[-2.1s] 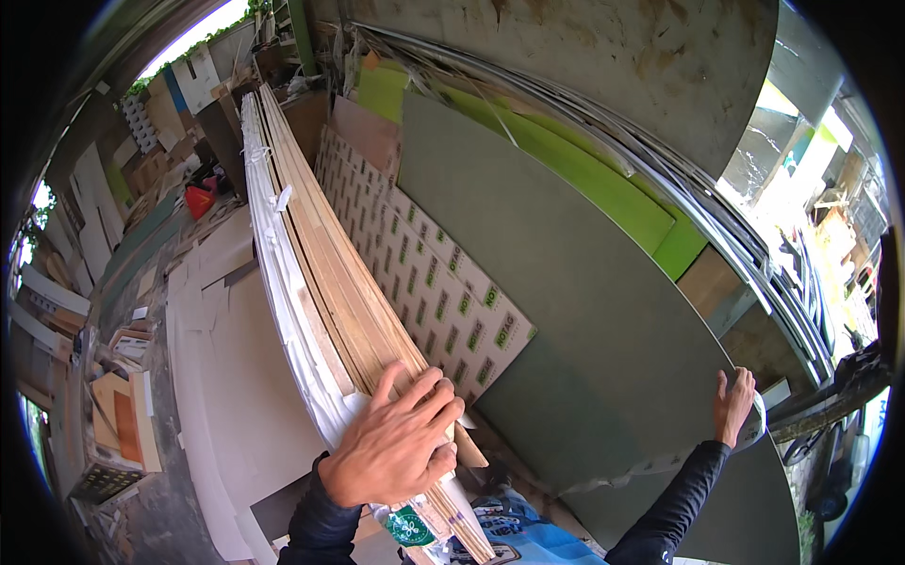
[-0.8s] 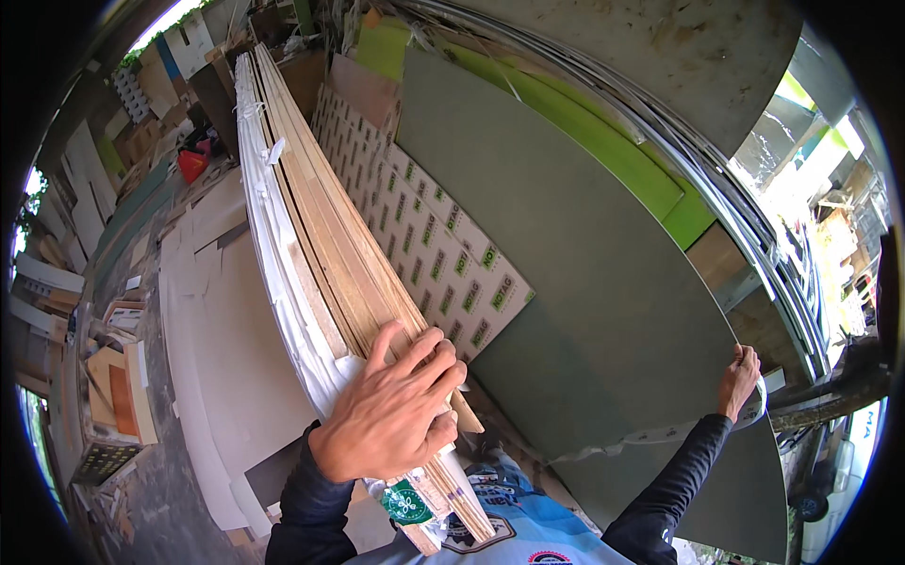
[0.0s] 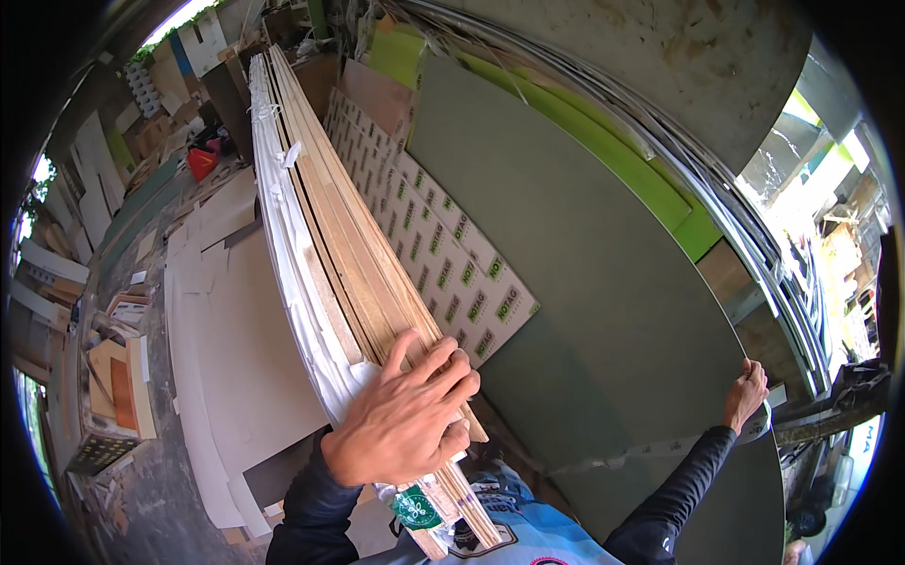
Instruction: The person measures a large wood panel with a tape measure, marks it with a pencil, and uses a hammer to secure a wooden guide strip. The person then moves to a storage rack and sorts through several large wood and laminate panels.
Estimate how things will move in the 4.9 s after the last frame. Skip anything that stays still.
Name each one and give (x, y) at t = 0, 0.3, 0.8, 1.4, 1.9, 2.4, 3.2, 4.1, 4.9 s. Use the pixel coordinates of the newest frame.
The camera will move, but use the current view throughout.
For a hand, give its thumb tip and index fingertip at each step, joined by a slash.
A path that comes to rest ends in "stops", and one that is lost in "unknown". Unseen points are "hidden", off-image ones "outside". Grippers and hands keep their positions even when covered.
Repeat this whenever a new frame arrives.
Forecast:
dark green laminate sheet: (601, 297) (612, 299) (620, 322) (642, 374) (642, 374) (642, 374) (642, 374) (642, 374) hidden
white plastic-wrapped panels: (294, 275) (294, 275) (295, 272) (296, 270) (287, 274) (299, 277) (305, 262) (287, 248) (295, 257)
thin tan plywood sheets: hidden hidden hidden hidden (385, 250) (407, 257) (452, 272) (477, 204) (573, 133)
left hand: (463, 429)/(466, 380) (466, 429)/(469, 380) (468, 423)/(470, 378) (463, 427)/(467, 380) (459, 423)/(467, 373) (463, 424)/(477, 369) (460, 426)/(467, 384) (468, 423)/(473, 384) (463, 425)/(484, 381)
right hand: (749, 361)/(749, 366) (766, 395)/(768, 398) (762, 390)/(778, 389) (706, 349)/(723, 342) (494, 381)/(470, 332) (501, 376)/(465, 320) (518, 319)/(531, 288) (638, 232)/(654, 222) (495, 397)/(456, 346)

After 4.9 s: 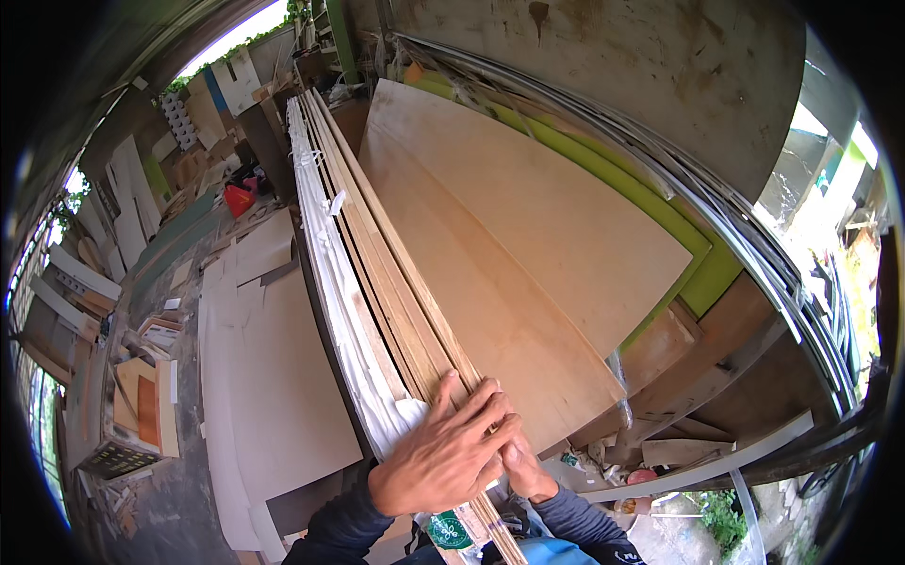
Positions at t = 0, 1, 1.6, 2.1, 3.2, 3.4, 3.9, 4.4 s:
white plastic-wrapped panels: (337, 304) (323, 308) stops
knotty yellow plywood sheet: (403, 268) (425, 297) (463, 280) (486, 261) (504, 264) stops
yellow plywood sheet: hidden hidden hidden hidden (386, 278) (392, 283) (408, 302) (434, 295)
left hand: (491, 459)/(510, 419) (490, 454)/(518, 411) (492, 458)/(495, 421) (493, 456)/(494, 423) (493, 453)/(514, 407) (490, 449)/(525, 398) (489, 453)/(506, 400) (493, 458)/(470, 449)
right hand: (520, 433)/(484, 388) (533, 429)/(523, 380) (573, 367)/(597, 334) (627, 317)/(643, 300) (527, 444)/(494, 399) (505, 469)/(487, 415) (504, 443)/(529, 403) (577, 376)/(603, 351)

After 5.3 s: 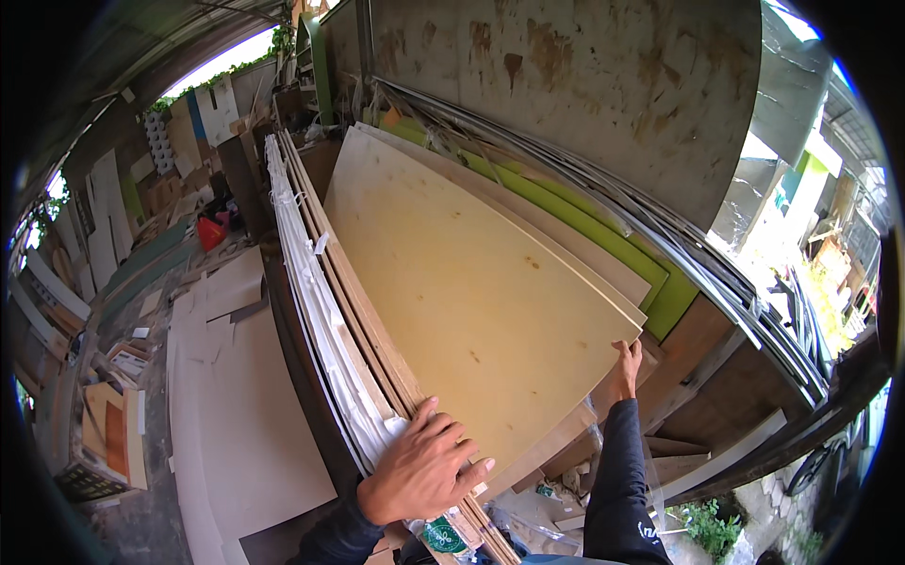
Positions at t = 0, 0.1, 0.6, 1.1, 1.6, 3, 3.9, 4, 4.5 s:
smooth yellow plywood sheet: hidden hidden hidden (382, 312) (406, 335) (464, 316) (477, 305) stops
left hand: (489, 467)/(464, 457) (489, 465)/(466, 456) (488, 458)/(470, 454) (481, 467)/(485, 429) (466, 465)/(491, 424) (454, 470)/(445, 463) (464, 467)/(452, 457) (465, 467)/(456, 450) (455, 467)/(479, 427)
right hand: (618, 342)/(620, 336) (623, 338)/(623, 336) (609, 347)/(614, 342) (489, 491)/(478, 444) (499, 480)/(505, 447) (614, 366)/(623, 351) (545, 452)/(528, 414) (510, 505)/(482, 442) (526, 553)/(464, 471)

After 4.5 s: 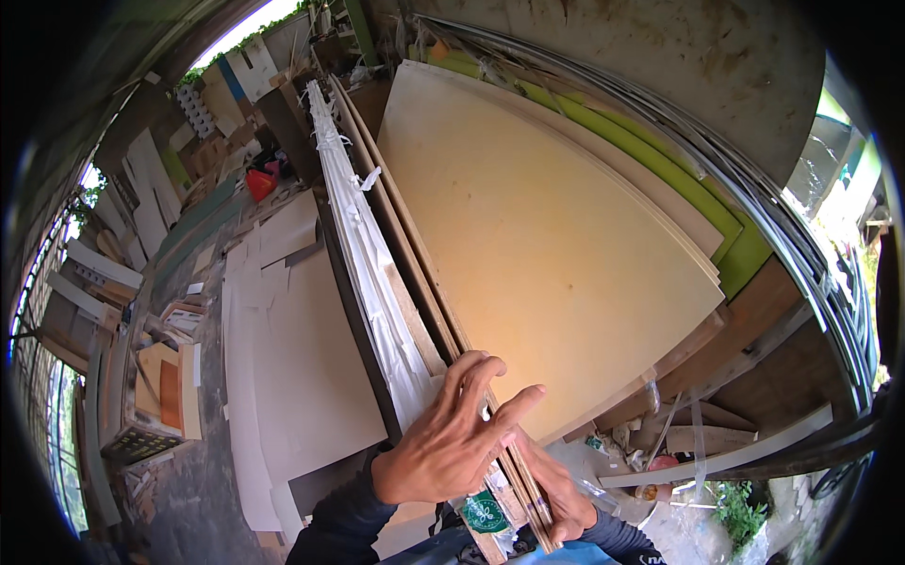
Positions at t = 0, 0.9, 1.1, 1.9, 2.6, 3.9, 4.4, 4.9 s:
white plastic-wrapped panels: (368, 275) (382, 294) (386, 300) (373, 281) (381, 280) (507, 263) (553, 265) (570, 255)
pinkish-brown plywood sheets: (420, 275) (455, 316) (478, 328) (519, 296) (548, 269) (667, 265) stops
left hand: (506, 433)/(537, 389) (498, 482)/(480, 425) (500, 478)/(475, 429) (503, 465)/(475, 431) (502, 451)/(477, 426) (619, 366)/(601, 360) (660, 323)/(645, 322) (689, 296)/(678, 294)
right hand: (567, 539)/(516, 434) (540, 559)/(551, 483) (580, 532)/(581, 473) (712, 408)/(700, 381) (735, 336)/(726, 322) (782, 278)/(795, 259) stops

